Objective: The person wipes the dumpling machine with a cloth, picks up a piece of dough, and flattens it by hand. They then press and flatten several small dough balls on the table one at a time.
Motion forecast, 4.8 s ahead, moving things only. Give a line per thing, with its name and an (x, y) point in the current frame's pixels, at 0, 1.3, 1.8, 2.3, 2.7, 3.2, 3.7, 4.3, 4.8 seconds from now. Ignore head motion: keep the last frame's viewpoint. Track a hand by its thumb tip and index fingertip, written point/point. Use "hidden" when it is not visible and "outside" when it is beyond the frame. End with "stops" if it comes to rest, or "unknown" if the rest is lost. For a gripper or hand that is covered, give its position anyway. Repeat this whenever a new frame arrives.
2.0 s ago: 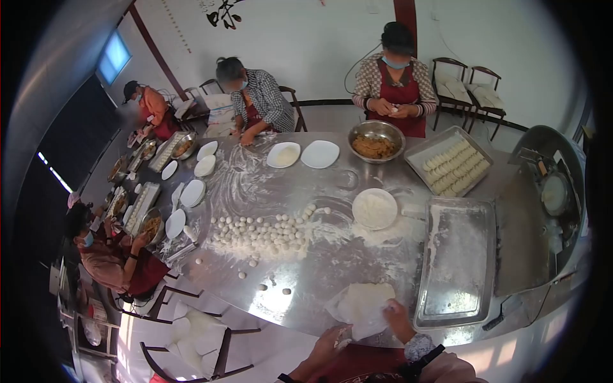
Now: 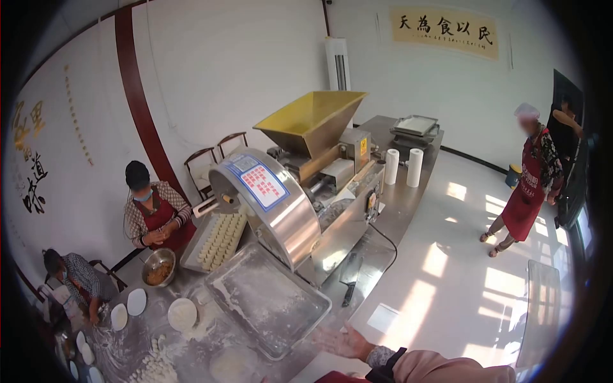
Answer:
right hand: (353, 312)/(322, 323) outside outside outside outside/(129, 381) outside/(140, 374) outside outside outside

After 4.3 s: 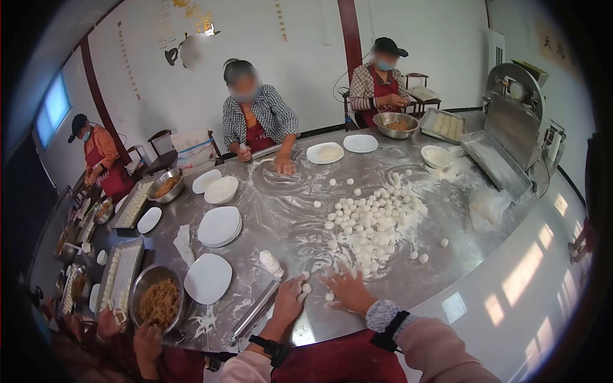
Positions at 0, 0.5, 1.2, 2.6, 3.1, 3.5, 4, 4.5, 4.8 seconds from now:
small dough ball: hidden hidden (299, 295) hidden (263, 299) stops
small dough ball: hidden hidden (299, 308) (262, 313) stops
small dough ball: hidden hidden hidden hidden (322, 286) (308, 294) (291, 304) (275, 312) (275, 312)
small dough ball: hidden hidden hidden hidden hidden hidden (334, 306) (319, 310) (310, 312)
small dough ball: hidden hidden hidden hidden hidden hidden hidden (346, 267) (334, 297)
left hand: (307, 295)/(303, 275) (316, 276)/(313, 263) (301, 298)/(300, 289) (307, 284)/(299, 262) (320, 295)/(313, 275) (337, 291)/(333, 269) (316, 294)/(312, 274) (349, 292)/(341, 270) (319, 298)/(312, 278)
right hand: (329, 305)/(321, 277) (333, 276)/(332, 248) (306, 316)/(306, 303) (318, 315)/(323, 301) (333, 293)/(329, 279) (341, 303)/(343, 289) (331, 310)/(335, 298) (353, 277)/(351, 262) (337, 303)/(338, 291)

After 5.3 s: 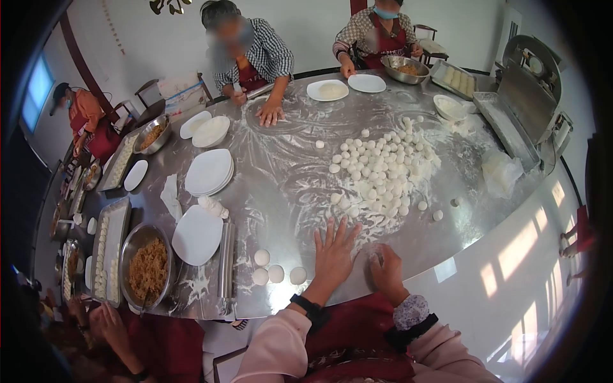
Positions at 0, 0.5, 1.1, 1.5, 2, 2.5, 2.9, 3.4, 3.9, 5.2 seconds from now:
small dough ball: (262, 258) (262, 258) (262, 258) (262, 258) (262, 258) (259, 214) (257, 189) stops
small dough ball: (261, 276) (261, 276) (261, 276) (261, 276) (261, 276) (256, 230) (255, 204) stops
small dough ball: (276, 274) (276, 274) (276, 274) (276, 274) (276, 274) (269, 225) (266, 199) stops
small dough ball: (340, 260) (337, 265) (337, 265) (336, 264) (335, 264) (289, 254) (283, 221) (277, 187) stops
small dough ball: hidden hidden hidden hidden hidden hidden hidden hidden (313, 273) (322, 263)
small dough ball: hidden hidden hidden hidden hidden hidden hidden hidden (326, 281) (336, 268)
left hand: (357, 249)/(356, 224) (274, 205)/(286, 198) (310, 207)/(299, 194) (359, 227)/(368, 209) (340, 287)/(349, 265) (304, 267)/(291, 239) (306, 195)/(298, 173) (345, 243)/(354, 227) (313, 266)/(315, 249) (318, 262)/(321, 250)
right hand: (369, 259)/(371, 249) (331, 302)/(329, 288) (322, 320)/(326, 302) (323, 323)/(327, 310) (376, 277)/(378, 268) (340, 220)/(335, 187) (334, 209)/(327, 191) (360, 249)/(357, 233) (332, 277)/(331, 265) (342, 274)/(335, 257)

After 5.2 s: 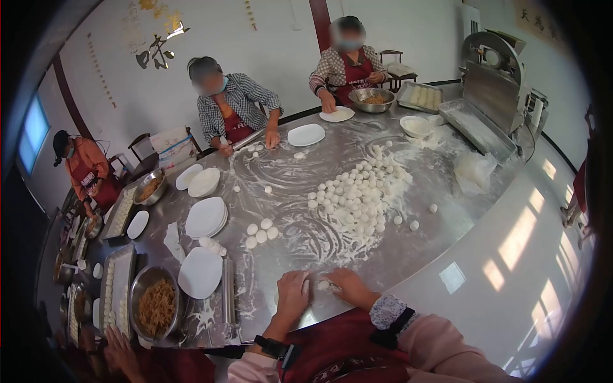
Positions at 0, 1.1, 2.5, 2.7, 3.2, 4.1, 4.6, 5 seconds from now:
small dough ball: (306, 279) (259, 307) stops
small dough ball: (323, 284) hidden (263, 292) stops
small dough ball: (335, 288) (266, 291) stops
small dough ball: hidden hidden (325, 290) hidden hidden (284, 295) stops
left hand: (306, 281)/(307, 271) (338, 272)/(331, 249) (323, 275)/(317, 255) (354, 274)/(350, 251) (322, 279)/(317, 258) (331, 268)/(324, 249) (324, 271)/(317, 252) (324, 268)/(317, 249)
right hand: (332, 291)/(322, 276) (356, 287)/(358, 272) (329, 294)/(332, 280) (362, 262)/(367, 251) (350, 271)/(352, 253) (339, 284)/(341, 261) (377, 252)/(373, 239) (383, 250)/(373, 238)

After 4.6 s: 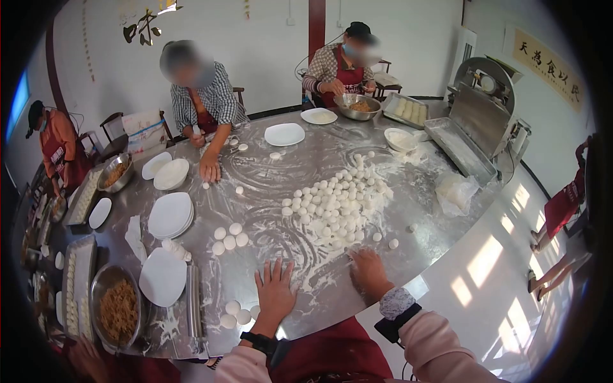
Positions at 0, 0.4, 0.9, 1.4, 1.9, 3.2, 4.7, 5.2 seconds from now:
left hand: (298, 283)/(291, 263) (298, 280)/(291, 260) (299, 279)/(292, 260) (299, 280)/(293, 261) (297, 280)/(292, 260) (344, 278)/(342, 254) (320, 284)/(319, 263) (360, 280)/(361, 259)
right hand: (354, 266)/(351, 252) (361, 264)/(351, 251) (362, 264)/(352, 251) (346, 257)/(342, 242) (317, 293)/(316, 282) (348, 281)/(353, 266) (338, 291)/(343, 278) (406, 236)/(409, 224)

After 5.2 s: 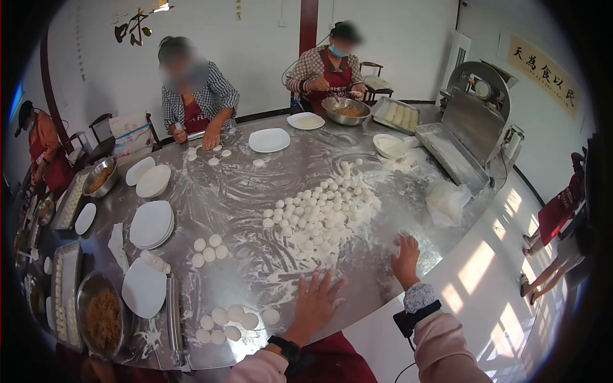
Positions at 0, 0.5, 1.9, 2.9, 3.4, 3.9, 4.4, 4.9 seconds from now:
small dough ball: (399, 241) (311, 310) hidden hidden hidden hidden hidden hidden
left hand: (343, 300)/(345, 278) (300, 301)/(300, 280) (263, 283)/(243, 259) (317, 290)/(318, 262) (271, 325)/(269, 311) (261, 328)/(259, 318) (278, 309)/(270, 286) (249, 304)/(239, 280)
right hand: (393, 252)/(396, 240) (316, 311)/(317, 300) (338, 308)/(337, 299) (333, 311)/(334, 295) (285, 328)/(280, 306) (286, 313)/(282, 293) (289, 327)/(287, 312) (273, 335)/(270, 322)

